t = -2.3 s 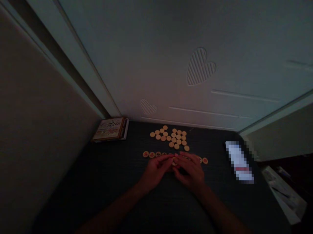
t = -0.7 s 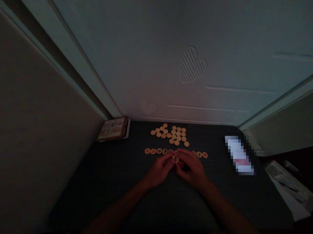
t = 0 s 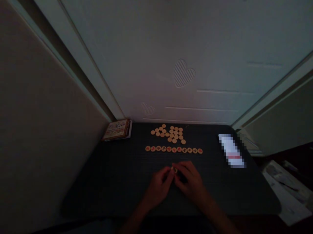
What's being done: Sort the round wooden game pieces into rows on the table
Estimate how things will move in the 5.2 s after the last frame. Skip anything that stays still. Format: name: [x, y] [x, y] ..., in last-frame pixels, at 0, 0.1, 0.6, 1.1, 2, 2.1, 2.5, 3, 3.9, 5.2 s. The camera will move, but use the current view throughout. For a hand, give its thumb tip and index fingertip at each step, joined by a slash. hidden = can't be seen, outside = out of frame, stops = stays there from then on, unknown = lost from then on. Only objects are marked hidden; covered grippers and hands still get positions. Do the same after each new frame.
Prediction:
round wooden game piece: [175, 170] [174, 170] [174, 172] [174, 171] [173, 169] [174, 169] [169, 167] [139, 147] [142, 148] [142, 148]
left hand: [175, 169]/[179, 174] [175, 171]/[178, 177] [173, 171]/[175, 181] [173, 172]/[174, 181] [173, 171]/[175, 179] [172, 171]/[175, 179] [168, 168]/[168, 164] [139, 147]/[138, 146] [138, 146]/[138, 143] [150, 152]/[151, 150]
right hand: [176, 175]/[172, 164] [176, 177]/[173, 165] [176, 178]/[173, 167] [175, 178]/[173, 167] [177, 176]/[173, 166] [177, 175]/[173, 166] [176, 177]/[172, 167] [176, 176]/[173, 167] [180, 171]/[176, 164] [187, 164]/[183, 160]

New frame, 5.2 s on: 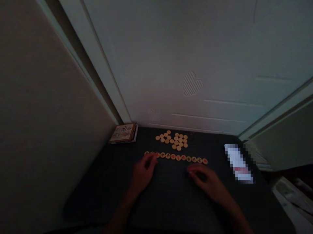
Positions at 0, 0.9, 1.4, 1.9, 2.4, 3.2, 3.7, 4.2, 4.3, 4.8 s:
round wooden game piece: hidden [179, 178] [175, 180] [140, 153] [141, 153] hidden hidden [142, 154] stops
round wooden game piece: [158, 138] [158, 138] [158, 138] [158, 138] [158, 138] [158, 137] [158, 138] [179, 169] [180, 175] [183, 177]
left hand: [155, 159]/[156, 156] [178, 183]/[180, 176] [175, 182]/[175, 177] [141, 155]/[139, 151] [143, 157]/[141, 151] [159, 141]/[160, 136] [160, 139]/[159, 136] [179, 172]/[181, 166] [182, 178]/[184, 174] [182, 179]/[183, 176]
right hand: [192, 174]/[188, 170] [182, 183]/[178, 173] [181, 184]/[176, 177] [183, 183]/[178, 179] [184, 183]/[179, 179] [187, 182]/[181, 178] [186, 183]/[180, 179] [188, 180]/[186, 173] [188, 180]/[186, 174] [186, 181]/[183, 179]

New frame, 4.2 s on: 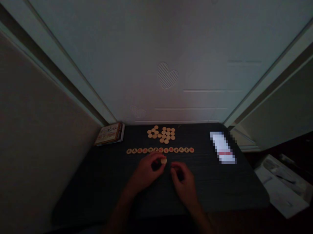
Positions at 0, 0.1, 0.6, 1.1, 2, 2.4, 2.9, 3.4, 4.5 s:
round wooden game piece: [163, 161] [165, 166] [168, 168] [167, 169] [166, 168] [166, 170] [166, 167] [167, 168] [196, 150]
left hand: [163, 163]/[166, 158] [166, 169]/[169, 165] [167, 170]/[170, 166] [165, 168]/[167, 164] [166, 168]/[163, 168] [165, 167]/[165, 168] [167, 171]/[168, 164] [167, 171]/[169, 166] [168, 172]/[171, 170]
right hand: [173, 170]/[172, 164] [173, 170]/[172, 165] [171, 171]/[168, 169] [169, 173]/[166, 168] [170, 172]/[166, 166] [168, 174]/[165, 167] [170, 172]/[166, 166] [169, 175]/[165, 168] [198, 157]/[196, 149]

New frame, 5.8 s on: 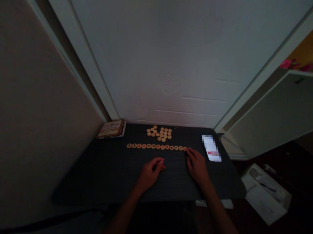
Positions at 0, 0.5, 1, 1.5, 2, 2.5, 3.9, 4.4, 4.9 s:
round wooden game piece: [163, 140] [163, 140] [164, 139] hidden hidden hidden [168, 158] stops
left hand: [163, 162]/[165, 161] [164, 161]/[166, 161] [167, 144]/[167, 141] [184, 141]/[183, 143] [197, 145]/[196, 146] [192, 166]/[192, 166] [167, 161]/[169, 159] [167, 155]/[167, 157] [163, 151]/[161, 159]
right hand: [189, 159]/[186, 149] [189, 158]/[186, 149] [192, 158]/[189, 153] [196, 157]/[192, 153] [214, 157]/[213, 155] [215, 158]/[214, 156] [169, 161]/[168, 159] stops

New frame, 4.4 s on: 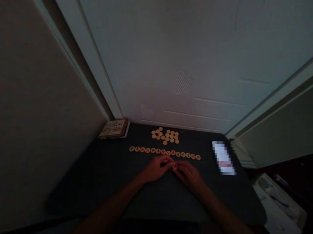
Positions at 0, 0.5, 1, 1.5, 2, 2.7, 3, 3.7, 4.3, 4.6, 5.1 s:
round wooden game piece: [174, 166] [176, 165] [174, 164] [175, 164] [199, 164] stops
round wooden game piece: [153, 133] [153, 133] [153, 133] [153, 133] [153, 133] [153, 133] [153, 133] [153, 133] [164, 132] [173, 138] [168, 133]
left hand: [174, 164]/[174, 165] [170, 159]/[167, 167] [163, 158]/[160, 171] [163, 162]/[157, 174] [164, 162]/[158, 174] [162, 143]/[156, 153] [157, 132]/[157, 131] [152, 135]/[155, 133] [162, 137]/[167, 132] [171, 141]/[177, 139] [167, 138]/[170, 138]
right hand: [176, 172]/[174, 168] [177, 170]/[175, 166] [175, 168]/[172, 166] [181, 175]/[175, 166] [205, 180]/[200, 167] [209, 186]/[202, 178] [210, 188]/[212, 194] [213, 186]/[217, 196] [196, 164]/[195, 160] [177, 147]/[175, 141] [169, 139]/[165, 136]

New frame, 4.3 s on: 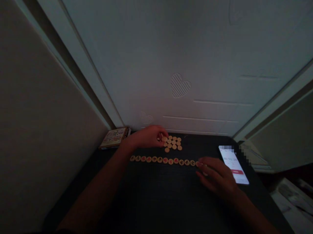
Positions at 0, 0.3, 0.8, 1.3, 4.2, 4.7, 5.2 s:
round wooden game piece: [164, 139] [173, 146] [168, 141] [166, 134] [194, 182] [191, 176] [193, 177]
left hand: [163, 144]/[168, 139] [171, 150]/[178, 147] [166, 147]/[170, 146] [170, 136]/[170, 138] [192, 183]/[189, 184] [188, 179]/[189, 177] [188, 183]/[192, 178]
right hand: [201, 174]/[199, 170] [178, 156]/[175, 149] [169, 148]/[165, 144] [169, 143]/[165, 134] unknown

